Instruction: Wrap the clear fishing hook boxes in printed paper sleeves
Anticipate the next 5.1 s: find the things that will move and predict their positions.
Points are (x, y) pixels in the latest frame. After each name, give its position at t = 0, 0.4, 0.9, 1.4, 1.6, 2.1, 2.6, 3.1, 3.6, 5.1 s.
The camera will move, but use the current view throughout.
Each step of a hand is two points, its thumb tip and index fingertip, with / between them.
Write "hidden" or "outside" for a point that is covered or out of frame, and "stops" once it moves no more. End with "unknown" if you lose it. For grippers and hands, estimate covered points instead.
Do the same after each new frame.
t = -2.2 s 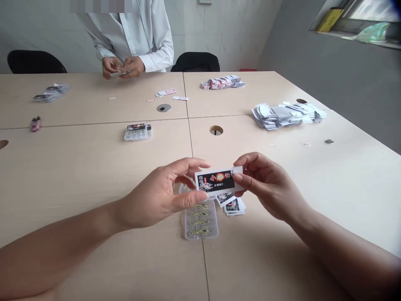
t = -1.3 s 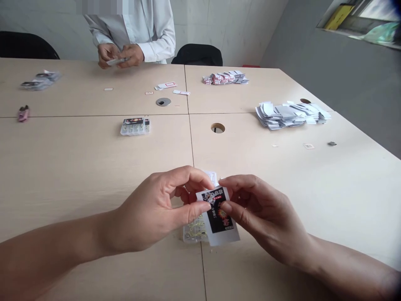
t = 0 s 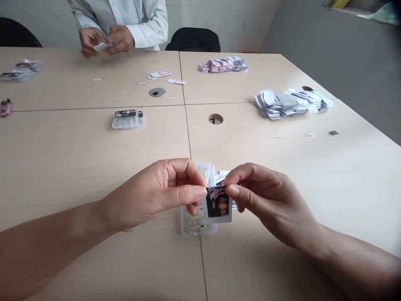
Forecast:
black printed label with white backing: (218, 204) (222, 209) (219, 191) (211, 190) (211, 190) (210, 190) (211, 189) (211, 189) (214, 195) (219, 224)
left hand: (210, 194)/(203, 196) (211, 200)/(203, 205) (218, 201)/(212, 202) (215, 211)/(217, 213) (217, 210)/(217, 213) (214, 207)/(210, 213) (224, 211)/(216, 211) (220, 206)/(223, 207) (214, 196)/(221, 204) (209, 184)/(207, 203)
right hand: (222, 186)/(229, 197) (220, 184)/(227, 194) (221, 195)/(224, 198) (217, 205)/(218, 203) (219, 204)/(218, 204) (223, 200)/(221, 208) (221, 202)/(219, 209) (223, 201)/(221, 211) (224, 201)/(227, 209) (222, 208)/(218, 177)

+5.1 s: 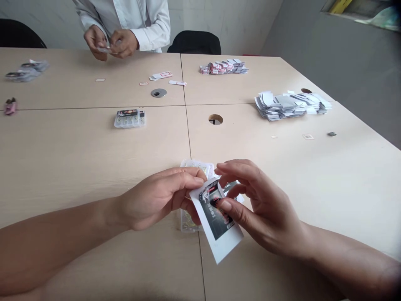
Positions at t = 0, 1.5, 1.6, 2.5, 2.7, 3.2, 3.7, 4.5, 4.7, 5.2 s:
black printed label with white backing: (217, 217) (234, 173) (237, 176) (220, 197) (218, 199) (206, 218) (201, 221) (200, 224) stops
clear plastic fishing hook box: (198, 170) (198, 170) (198, 170) (197, 176) (196, 177) (193, 188) (194, 193) (192, 196) (192, 196) (190, 194)
right hand: (219, 203)/(216, 172) (242, 160)/(244, 164) (244, 158)/(246, 165) (221, 188)/(224, 189) (221, 192)/(223, 189) (209, 212)/(213, 217) (208, 214)/(207, 219) (208, 216)/(206, 222) (206, 220)/(206, 226) (205, 218)/(205, 227)

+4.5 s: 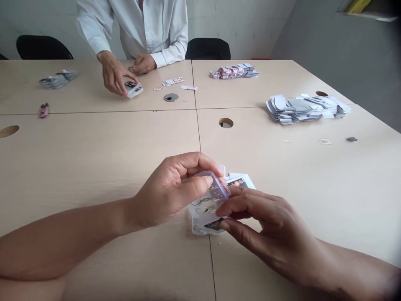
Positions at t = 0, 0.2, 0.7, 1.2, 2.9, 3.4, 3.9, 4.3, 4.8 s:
black printed label with white backing: (214, 225) (214, 226) (216, 226) (216, 225) (237, 262) (234, 230) (235, 220) (237, 219) (234, 217)
clear plastic fishing hook box: (207, 197) (208, 197) (205, 195) (205, 194) (205, 171) (207, 178) (210, 185) stops
left hand: (216, 177)/(226, 181) (213, 179)/(222, 182) (211, 149)/(215, 170) (209, 161)/(213, 162) (207, 166)/(222, 161) (211, 170)/(224, 162) (219, 183)/(231, 168) (218, 189)/(235, 173) (220, 197)/(238, 172)
right hand: (222, 218)/(221, 223) (221, 222)/(221, 228) (220, 219)/(221, 228) (223, 218)/(223, 228) (254, 265)/(246, 259) (248, 223)/(255, 223) (245, 211)/(228, 203) (243, 208)/(228, 195) (241, 207)/(227, 193)

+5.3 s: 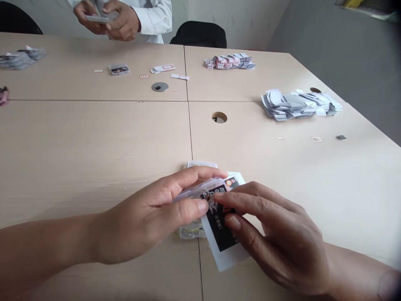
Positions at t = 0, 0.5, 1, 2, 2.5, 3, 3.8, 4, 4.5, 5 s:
left hand: (210, 200)/(228, 179) (211, 199)/(229, 179) (214, 198)/(230, 181) (213, 196)/(228, 180) (212, 198)/(231, 181) (212, 198)/(231, 183) (212, 201)/(231, 184) (211, 200)/(230, 181) (216, 199)/(231, 185) (216, 194)/(233, 184)
right hand: (233, 214)/(214, 200) (230, 214)/(214, 202) (230, 215)/(215, 200) (230, 217)/(213, 200) (229, 215)/(212, 201) (229, 215)/(214, 200) (228, 219)/(212, 202) (229, 216)/(212, 204) (230, 219)/(210, 204) (225, 217)/(209, 200)

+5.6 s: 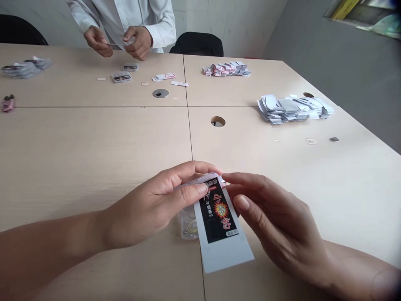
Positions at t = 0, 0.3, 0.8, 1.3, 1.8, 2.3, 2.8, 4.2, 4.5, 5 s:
black printed label with white backing: (220, 219) (221, 221) (228, 216) (227, 222) (223, 235) (224, 234) (235, 228) (251, 226) (260, 227) (240, 242)
clear plastic fishing hook box: (195, 192) (193, 201) (195, 203) (195, 210) (191, 217) (192, 216) (198, 210) stops
left hand: (210, 183)/(226, 180) (209, 177)/(228, 180) (208, 169)/(225, 181) (211, 172)/(222, 185) (206, 168)/(231, 190) (210, 171)/(235, 190) (204, 220)/(233, 182) (198, 215)/(240, 191) (193, 212)/(232, 187) (196, 222)/(230, 187)
right hand: (233, 202)/(222, 183) (233, 205)/(225, 188) (224, 206)/(223, 188) (227, 209)/(221, 192) (229, 216)/(218, 213) (226, 212)/(209, 212) (233, 208)/(218, 209) (246, 221)/(226, 210) (260, 229)/(230, 214) (237, 219)/(219, 217)

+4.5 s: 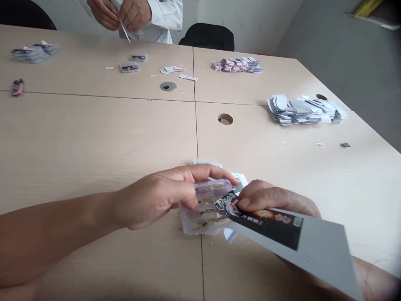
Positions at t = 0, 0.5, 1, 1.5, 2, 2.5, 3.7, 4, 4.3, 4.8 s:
black printed label with white backing: (273, 230) (248, 243) (242, 241) (240, 237) (242, 238) (239, 236) (236, 235) (235, 234) (233, 233) (230, 230)
left hand: (199, 209)/(241, 186) (203, 219)/(239, 186) (215, 209)/(241, 188) (215, 205)/(238, 184) (214, 204)/(236, 184) (213, 201)/(234, 184) (222, 200)/(237, 191) (221, 196)/(237, 191) (219, 192)/(238, 193) (217, 192)/(234, 189)
right hand: (273, 232)/(239, 214) (245, 220)/(229, 217) (244, 218)/(228, 212) (242, 218)/(223, 210) (240, 220)/(225, 210) (240, 218)/(224, 207) (241, 216)/(222, 209) (240, 212)/(221, 208) (239, 213)/(221, 207) (236, 210)/(219, 204)

